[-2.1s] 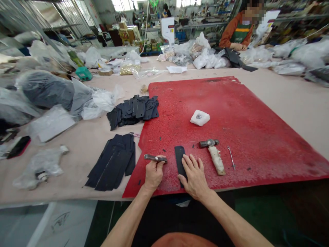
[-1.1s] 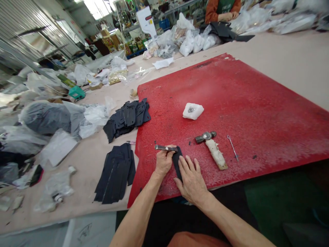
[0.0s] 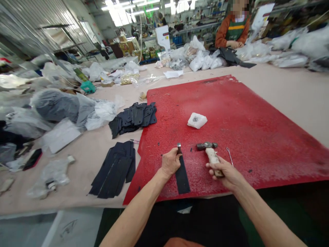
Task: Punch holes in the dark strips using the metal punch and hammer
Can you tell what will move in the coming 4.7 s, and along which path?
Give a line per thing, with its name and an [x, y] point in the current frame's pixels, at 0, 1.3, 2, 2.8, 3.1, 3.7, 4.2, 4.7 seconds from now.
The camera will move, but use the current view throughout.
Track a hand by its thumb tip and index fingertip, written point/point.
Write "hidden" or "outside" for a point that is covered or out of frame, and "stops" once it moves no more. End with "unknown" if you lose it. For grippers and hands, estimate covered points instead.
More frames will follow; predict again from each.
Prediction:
metal punch: [179, 149] [180, 152] [177, 150] [164, 154] [167, 156] [167, 159] [168, 161] [171, 161]
hammer with white wrapped handle: [211, 156] hidden [205, 146] stops
dark strip: [182, 174] [182, 174] [182, 174] [175, 155] stops
left hand: [178, 155]/[180, 154] [178, 156]/[180, 154] [177, 155]/[179, 154] [171, 159]/[174, 158] [172, 162]/[175, 160] [173, 163]/[177, 161] stops

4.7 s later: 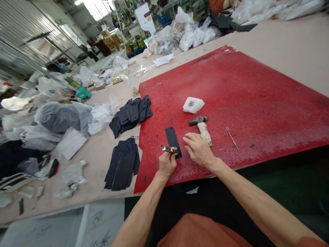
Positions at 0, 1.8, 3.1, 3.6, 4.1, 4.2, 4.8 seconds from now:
metal punch: [169, 150] [177, 149] [149, 159] [158, 162] [160, 159] stops
hammer with white wrapped handle: [203, 129] hidden [211, 136] stops
dark strip: [173, 142] [173, 142] [172, 143] [177, 143] [143, 116] [136, 119] [133, 115]
left hand: [174, 153]/[176, 150] [175, 154]/[177, 154] [157, 160]/[160, 157] [161, 166]/[163, 164] stops

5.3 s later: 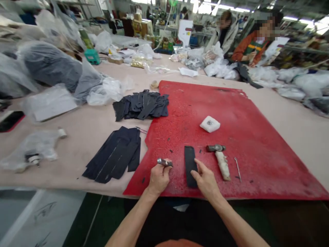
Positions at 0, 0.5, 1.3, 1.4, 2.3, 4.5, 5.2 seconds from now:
metal punch: [165, 163] [164, 160] [182, 148] [183, 148] [184, 150] [191, 152] [190, 149]
hammer with white wrapped handle: [221, 159] [221, 159] [221, 159] [221, 159] [221, 159] hidden [219, 152]
dark strip: [191, 167] [187, 171] stops
left hand: [168, 167]/[171, 163] [170, 164]/[173, 161] [187, 152]/[190, 151] [188, 152]/[190, 151] [189, 153]/[191, 152] [190, 155]/[192, 154] [190, 155]/[191, 155]
right hand: [195, 170]/[195, 160] [190, 179]/[189, 168] [191, 174]/[192, 160] stops

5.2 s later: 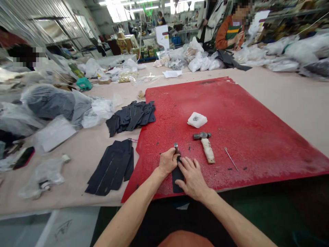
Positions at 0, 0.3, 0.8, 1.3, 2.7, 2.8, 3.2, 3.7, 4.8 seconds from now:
metal punch: [177, 149] [157, 142] [160, 155] [164, 164] [166, 163] [167, 163] [166, 162] [165, 162] [172, 164]
dark strip: [177, 175] [177, 175] [174, 159] [173, 154] stops
left hand: [177, 155]/[179, 154] [165, 146]/[167, 147] [166, 161]/[169, 160] [170, 168]/[173, 166] [172, 166]/[175, 162] [173, 166]/[176, 163] [173, 165]/[176, 162] [173, 166]/[175, 163] [174, 167]/[178, 164]
right hand: [180, 176]/[180, 160] [177, 180]/[177, 163] [179, 165]/[175, 152] [178, 174]/[175, 156] [183, 168]/[176, 153] stops

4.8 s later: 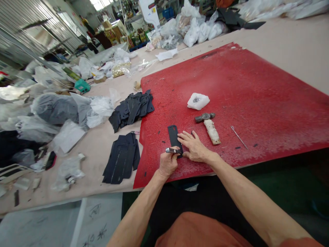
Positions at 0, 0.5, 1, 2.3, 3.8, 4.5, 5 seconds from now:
metal punch: [173, 150] [177, 149] [178, 147] [178, 151] [162, 146] [168, 144] [166, 145]
hammer with white wrapped handle: [210, 127] [210, 127] [206, 125] [180, 157] [207, 133] stops
left hand: [176, 153]/[179, 150] [177, 154]/[181, 151] [177, 155]/[179, 154] [177, 154]/[178, 154] [168, 151]/[171, 149] [171, 151]/[174, 149] [168, 151]/[173, 148]
right hand: [186, 153]/[177, 140] [198, 139]/[200, 127] [203, 129]/[204, 125] [205, 172]/[183, 148] [183, 156]/[179, 150] [187, 152]/[187, 155] unknown

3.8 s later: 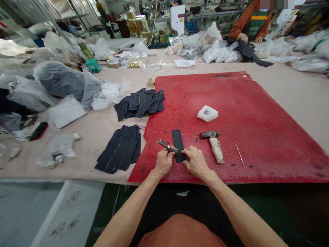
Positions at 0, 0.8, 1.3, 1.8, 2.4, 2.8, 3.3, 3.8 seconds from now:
metal punch: [168, 146] [173, 146] [172, 146] [166, 145] [154, 145] [154, 144] stops
dark strip: [179, 145] [179, 145] [179, 145] [176, 145] [172, 146] [188, 139] [232, 143] [231, 142]
left hand: [173, 152]/[176, 151] [175, 153]/[178, 152] [173, 153]/[177, 150] [171, 152]/[175, 150] [161, 147]/[163, 146] [161, 146]/[163, 145] stops
right hand: [185, 161]/[182, 154] [193, 157]/[191, 160] unknown

